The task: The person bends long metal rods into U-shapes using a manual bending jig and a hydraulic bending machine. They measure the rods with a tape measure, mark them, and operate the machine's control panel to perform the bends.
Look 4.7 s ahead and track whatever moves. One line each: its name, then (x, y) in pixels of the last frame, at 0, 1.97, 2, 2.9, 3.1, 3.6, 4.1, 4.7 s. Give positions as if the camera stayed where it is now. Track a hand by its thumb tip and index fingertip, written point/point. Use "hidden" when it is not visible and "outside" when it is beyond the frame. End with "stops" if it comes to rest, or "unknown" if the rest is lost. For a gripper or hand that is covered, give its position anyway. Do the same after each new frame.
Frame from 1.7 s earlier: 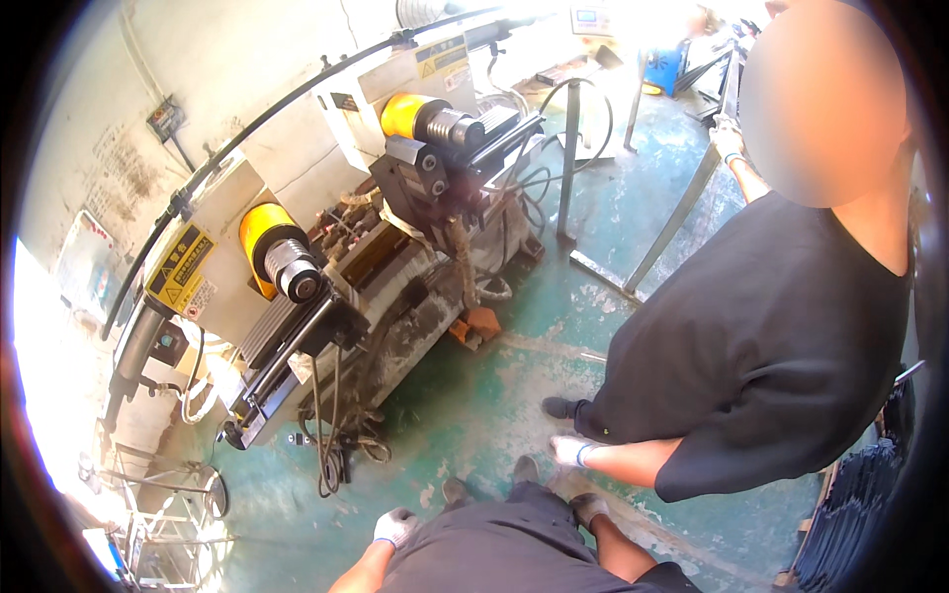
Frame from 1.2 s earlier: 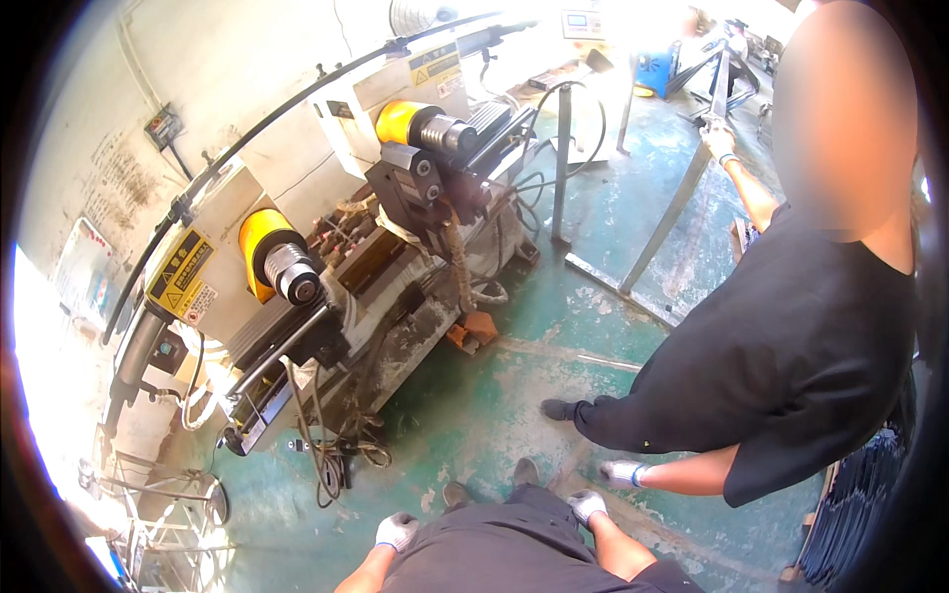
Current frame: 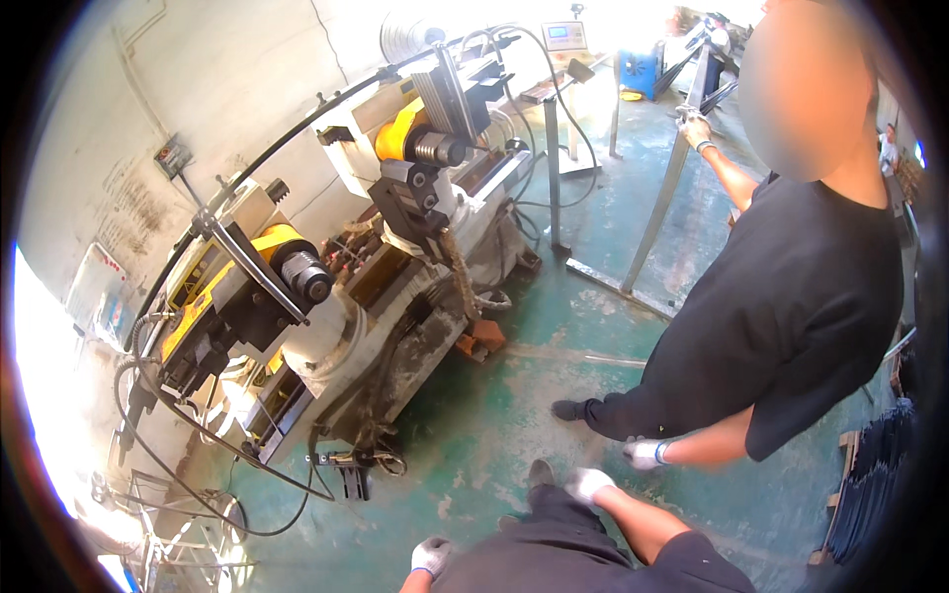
left hand: (449, 545)/(447, 544) (453, 496)/(451, 492) (457, 495)/(455, 491) (526, 382)/(525, 382) (555, 343)/(554, 345) (609, 230)/(608, 232) (699, 122)/(707, 122) (714, 151)/(724, 161)
right hand: (567, 488)/(570, 481) (546, 284)/(569, 246) (543, 290)/(565, 253) (565, 308)/(582, 293) (586, 261)/(604, 254) (646, 222)/(661, 234) (660, 215)/(668, 222) (674, 210)/(695, 232)

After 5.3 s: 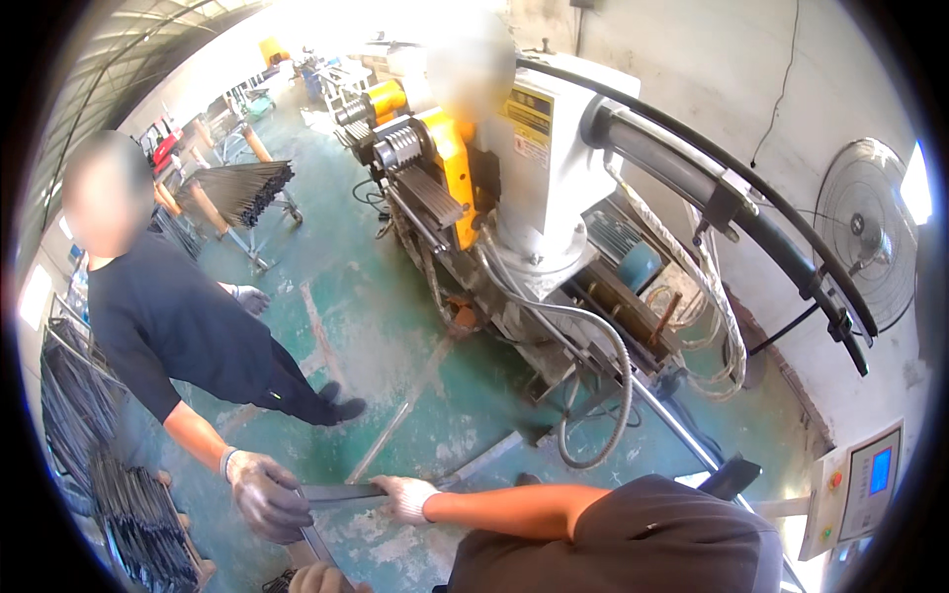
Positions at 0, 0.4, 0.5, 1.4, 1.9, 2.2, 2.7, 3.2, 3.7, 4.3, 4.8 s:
left hand: (364, 576)/(344, 565) (413, 557)/(418, 541) (412, 552)/(418, 535) (635, 399)/(637, 392) (627, 384)/(621, 380) (636, 392)/(631, 388) (629, 387)/(624, 384) (683, 411)/(675, 411) (688, 419)/(677, 422) (675, 411)/(669, 405) (691, 415)/(680, 418)
right hand: (385, 507)/(376, 482) (500, 524)/(492, 500) (549, 527)/(547, 502) (824, 551)/(840, 545) unknown

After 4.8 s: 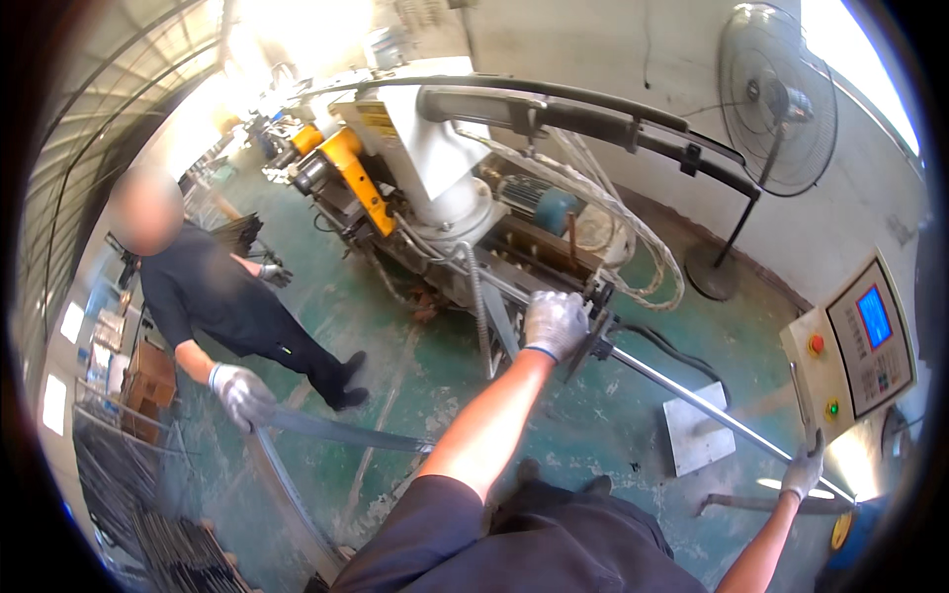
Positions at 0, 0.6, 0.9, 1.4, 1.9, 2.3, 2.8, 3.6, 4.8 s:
left hand: (581, 308)/(574, 315) (594, 307)/(583, 314) (565, 306)/(558, 307) (535, 283)/(538, 280) (630, 335)/(639, 332) (657, 378)/(664, 375) (668, 379)/(669, 378) (687, 383)/(685, 381) (687, 386)/(683, 389)
right hand: (805, 451)/(822, 431) (807, 452)/(820, 437) (798, 439)/(810, 422) (804, 439)/(824, 423) (889, 393)/(913, 359) (886, 387)/(909, 354) (877, 382)/(898, 359) (887, 376)/(906, 346) (873, 385)/(895, 367)

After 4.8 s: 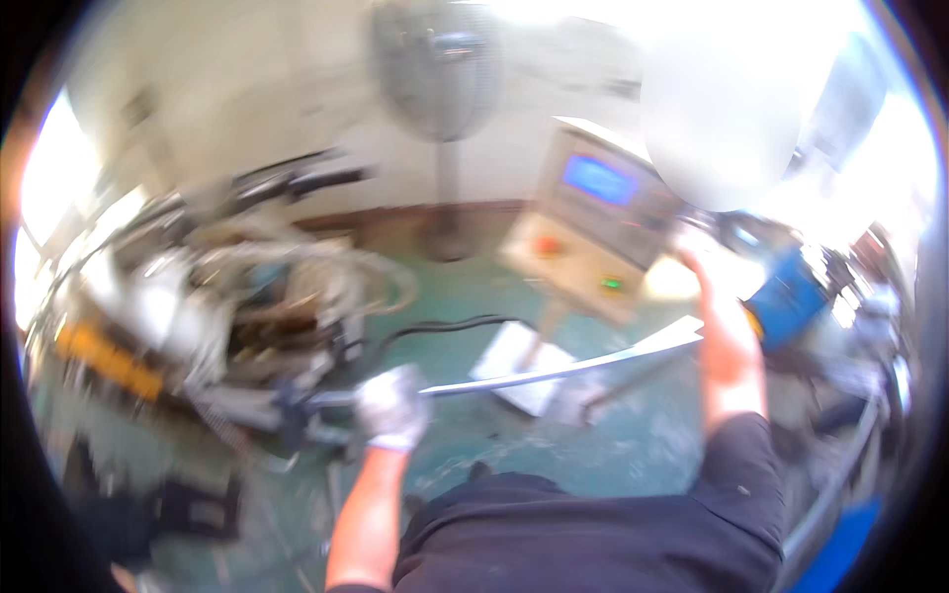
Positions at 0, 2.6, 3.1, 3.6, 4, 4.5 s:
left hand: (430, 378)/(427, 383) (429, 375)/(423, 375) (430, 374)/(425, 374) (430, 373)/(426, 372) (429, 380)/(424, 370) (438, 448)/(441, 444)

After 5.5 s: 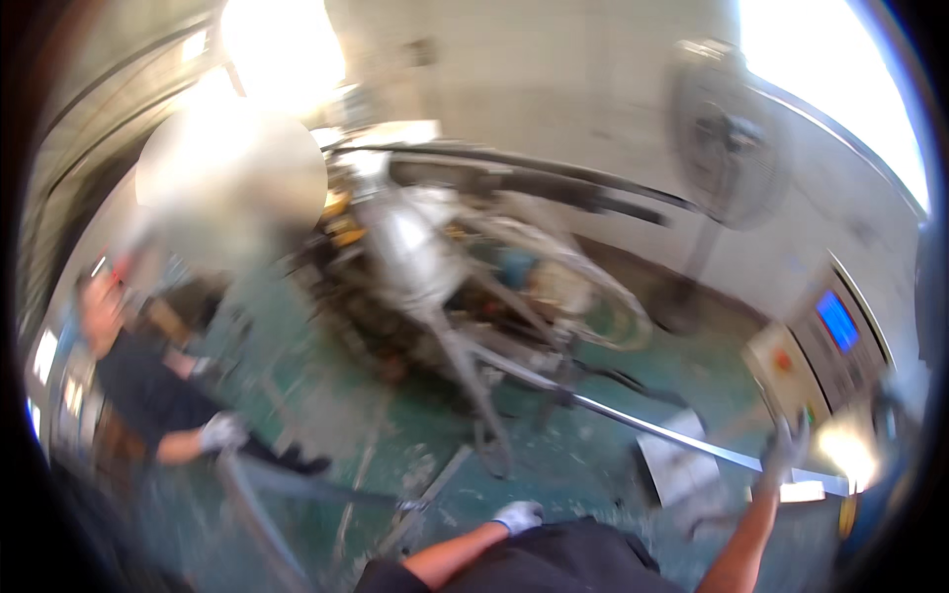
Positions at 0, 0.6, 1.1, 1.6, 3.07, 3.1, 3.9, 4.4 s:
left hand: (539, 517)/(540, 513) (514, 519)/(515, 520) (528, 533)/(530, 533) (488, 482)/(489, 480) (326, 478)/(325, 470) (327, 478)/(325, 470) (333, 485)/(332, 474) (302, 415)/(304, 414)
right hand: (783, 414)/(798, 401) (694, 424)/(703, 391) (614, 486)/(611, 462) (550, 442)/(542, 414) (577, 345)/(580, 346) (576, 344)/(578, 346) (566, 342)/(582, 340) (571, 354)/(585, 357)

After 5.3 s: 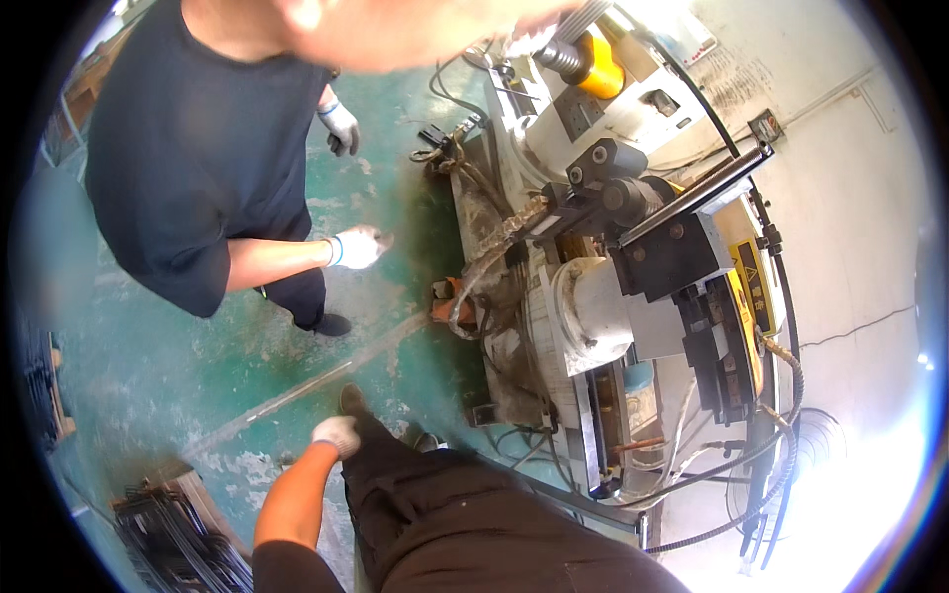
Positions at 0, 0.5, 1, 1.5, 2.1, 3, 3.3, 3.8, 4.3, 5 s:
left hand: (350, 437)/(353, 433) (325, 457)/(324, 456) (268, 411)/(266, 412) (262, 347)/(260, 346) (248, 294)/(249, 292) (189, 286)/(188, 285) (202, 278)/(201, 278) (224, 287)/(225, 283) (232, 293)/(233, 288) (235, 299)/(235, 293)
right hand: (618, 536)/(624, 538) (540, 481)/(546, 479) (468, 441)/(476, 439) (402, 415)/(408, 407) (391, 357)/(397, 359) (228, 363)/(245, 369) stops

